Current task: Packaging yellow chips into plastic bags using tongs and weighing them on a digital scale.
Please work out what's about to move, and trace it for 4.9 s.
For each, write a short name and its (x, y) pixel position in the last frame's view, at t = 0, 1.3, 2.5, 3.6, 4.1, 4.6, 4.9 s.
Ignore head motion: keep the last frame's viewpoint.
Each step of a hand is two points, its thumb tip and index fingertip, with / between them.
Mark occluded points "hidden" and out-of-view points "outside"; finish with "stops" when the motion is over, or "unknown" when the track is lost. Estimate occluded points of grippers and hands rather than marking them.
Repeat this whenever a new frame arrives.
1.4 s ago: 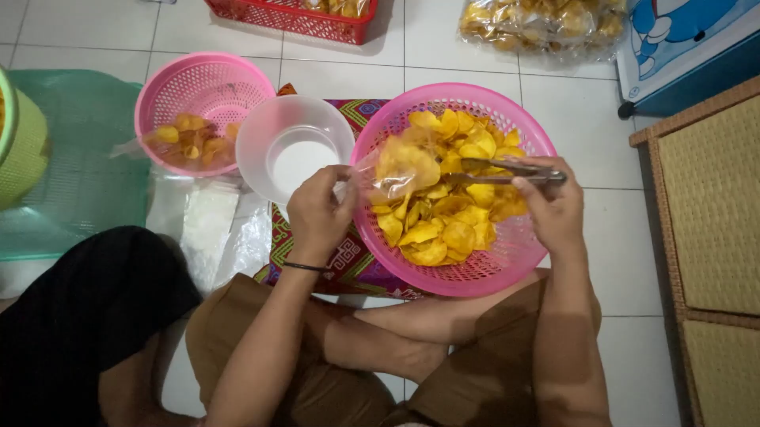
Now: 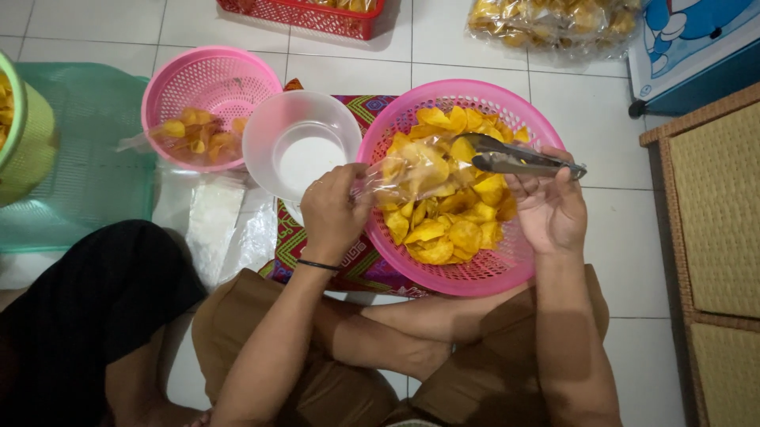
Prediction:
metal tongs: (525, 160) (524, 171) (524, 179) (503, 178) (540, 168) (501, 165) (518, 165)
clear plastic bag for chips: (406, 172) (401, 168) (400, 183) (395, 178) (348, 165) (294, 152) (288, 165)
left hand: (372, 189)/(364, 171) (360, 180)/(353, 166) (387, 196)/(371, 169) (380, 195)/(362, 164) (362, 187)/(345, 162) (321, 168)/(321, 131) (280, 166)/(296, 134)
right hand: (568, 169)/(553, 151) (540, 168)/(542, 160) (546, 182)/(552, 175) (529, 189)/(537, 170) (575, 176)/(571, 158) (518, 166)/(526, 154) (531, 166)/(542, 154)

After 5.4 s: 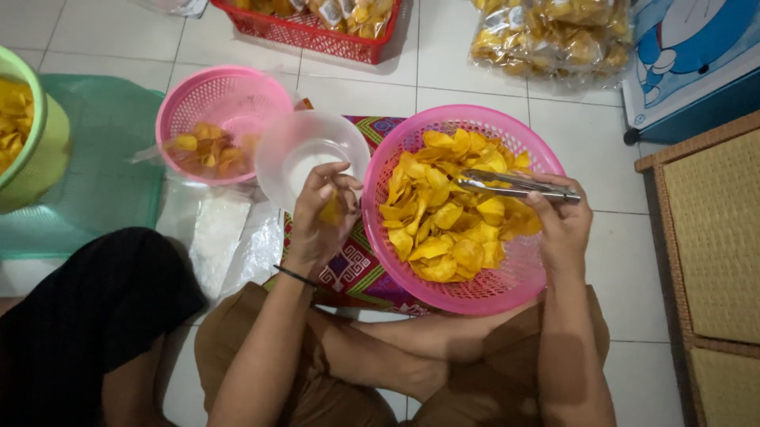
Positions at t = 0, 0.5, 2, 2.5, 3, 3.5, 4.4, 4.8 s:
metal tongs: (519, 186) (533, 184) (539, 192) (536, 184) (510, 194) (544, 184) (562, 181) (534, 184)
clear plastic bag for chips: (327, 196) (319, 190) (418, 197) (382, 170) (362, 173) (384, 182) (418, 189) (419, 194)
left hand: (328, 187)/(343, 161) (309, 177)/(325, 154) (400, 213)/(378, 187) (373, 195)/(351, 170) (358, 189)/(336, 164) (374, 192)/(350, 168) (403, 212)/(372, 176) (403, 214)/(375, 179)
right hand: (532, 193)/(542, 178) (542, 186)/(554, 176) (577, 197)/(577, 189) (553, 184)/(562, 177) (500, 203)/(513, 183) (563, 185)/(569, 180) (601, 192)/(589, 180) (574, 191)/(566, 182)

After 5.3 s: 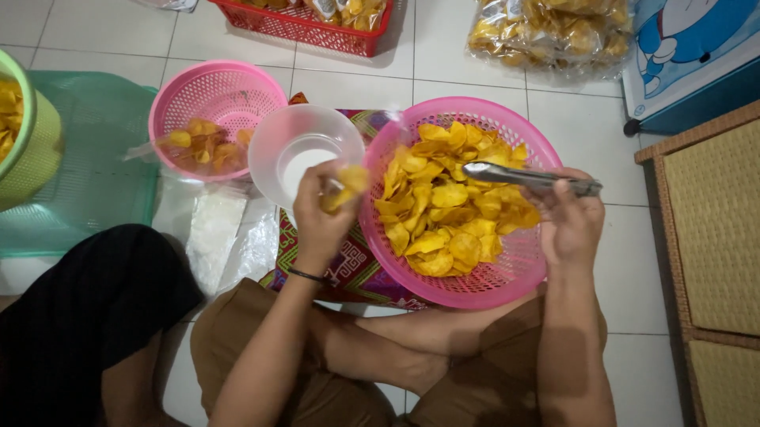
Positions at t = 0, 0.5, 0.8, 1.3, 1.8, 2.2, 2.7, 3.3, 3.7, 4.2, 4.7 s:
metal tongs: (531, 179) (492, 185) (491, 186) (545, 174) (516, 180) (493, 187) (487, 192) (518, 183) (476, 190) (497, 182) (525, 173)
clear plastic bag for chips: (361, 168) (268, 150) (299, 160) (386, 175) (378, 168) (382, 171) (381, 169) (384, 169) (387, 173) (390, 170) (398, 182)
left hand: (361, 188)/(338, 163) (314, 171)/(291, 154) (333, 177)/(304, 160) (373, 192)/(347, 166) (363, 188)/(341, 163) (365, 188)/(342, 164) (366, 188)/(342, 164) (365, 187)/(342, 163) (372, 189)/(347, 166) (373, 189)/(348, 167) (382, 193)/(357, 168)
right hand: (564, 182)/(565, 174) (491, 193)/(503, 176) (496, 194)/(507, 182) (581, 180)/(574, 174) (528, 181)/(536, 172) (497, 193)/(509, 174) (500, 193)/(504, 179) (548, 183)/(547, 174) (476, 201)/(487, 176) (511, 181)/(516, 169) (562, 176)/(554, 168)

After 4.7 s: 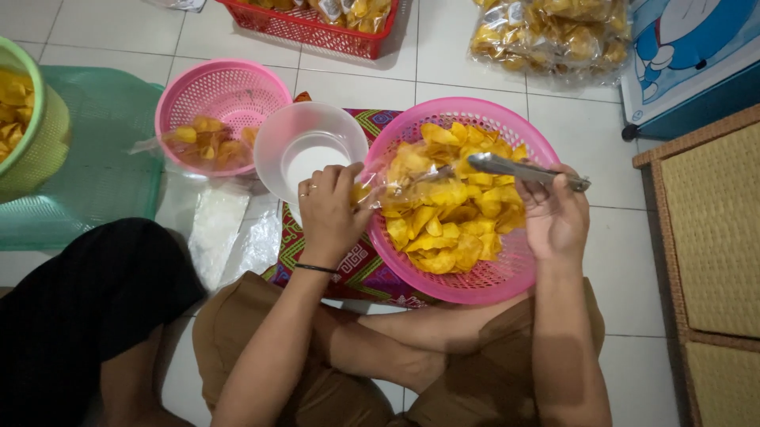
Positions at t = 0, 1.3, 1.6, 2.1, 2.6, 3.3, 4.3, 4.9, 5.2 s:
metal tongs: (527, 172) (526, 165) (522, 169) (507, 185) (506, 188) (506, 185) (483, 186) (449, 198) (510, 215)
clear plastic bag for chips: (400, 180) (325, 145) (344, 146) (341, 149) (341, 149) (341, 149) (338, 133) (317, 115) (345, 124)
left hand: (385, 190)/(360, 165) (334, 146)/(308, 124) (353, 175)/(313, 133) (302, 222)/(290, 205) (319, 235)/(304, 209) (318, 233)/(303, 213) (340, 168)/(304, 128) (341, 144)/(322, 120) (366, 169)/(347, 134)
right hand: (564, 176)/(556, 167) (563, 174)/(557, 163) (556, 178)/(555, 167) (520, 185)/(527, 175) (519, 187)/(526, 175) (521, 185)/(528, 174) (491, 187)/(501, 162) (451, 199)/(466, 167) (516, 217)/(530, 201)

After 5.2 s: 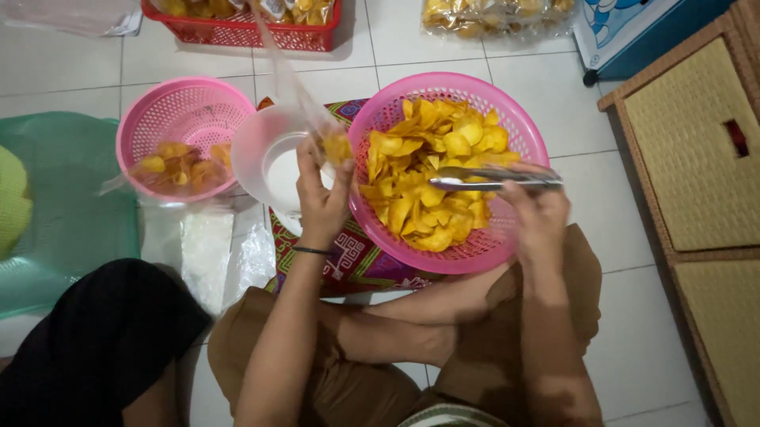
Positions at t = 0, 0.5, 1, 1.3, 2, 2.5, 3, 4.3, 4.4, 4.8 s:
metal tongs: (496, 179) (476, 173) (446, 144) (461, 141) (508, 128) (574, 114) (604, 133) (521, 129) stops
clear plastic bag for chips: (318, 121) (355, 136) (357, 137) (383, 130) (400, 136) (436, 145) (440, 146) (308, 134) (318, 146) (309, 152)
yellow chip: hidden hidden hidden hidden hidden (533, 106) (495, 106) hidden hidden hidden
left hand: (349, 161)/(323, 129) (391, 174)/(362, 143) (390, 167)/(362, 146) (400, 172)/(367, 142) (403, 178)/(371, 142) (410, 191)/(395, 157) (407, 193)/(395, 155) (310, 162)/(281, 143) (338, 164)/(285, 138) (241, 170)/(218, 165)
right hand: (503, 180)/(513, 162) (464, 176)/(477, 158) (452, 138)/(462, 129) (468, 130)/(476, 126) (538, 120)/(531, 121) (622, 119)/(615, 110) (628, 139)/(645, 125) (535, 127)/(543, 121) (536, 125)/(544, 121) (532, 127)/(538, 122)

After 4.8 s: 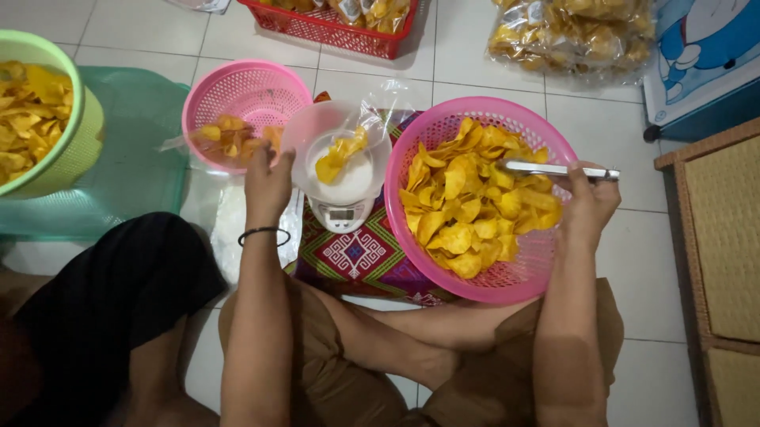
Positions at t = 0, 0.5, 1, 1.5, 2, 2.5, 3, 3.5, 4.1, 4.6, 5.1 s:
metal tongs: (560, 170) (551, 176) (556, 177) (552, 180) (552, 180) (553, 178) (551, 178) (548, 179) (554, 178) (499, 188) (554, 174)
clear plastic bag for chips: (354, 140) (354, 140) (354, 140) (354, 140) (354, 140) (354, 140) (354, 140) (357, 138) (328, 138) (410, 187) (402, 193)
left hand: (288, 153)/(269, 144) (304, 181)/(286, 152) (318, 226)/(306, 200) (330, 234)/(320, 203) (332, 232)/(319, 212) (240, 172)/(228, 170) (249, 145)/(228, 132) (358, 165)/(337, 132) (348, 141)/(315, 120) (439, 202)/(401, 168) (416, 200)/(385, 176)
right hand: (574, 167)/(582, 164) (559, 169)/(570, 166) (569, 171)/(576, 165) (563, 175)/(571, 170) (562, 175)/(570, 169) (559, 169)/(569, 166) (557, 171)/(566, 166) (555, 174)/(562, 168) (558, 171)/(569, 168) (492, 198)/(513, 164) (564, 173)/(579, 167)

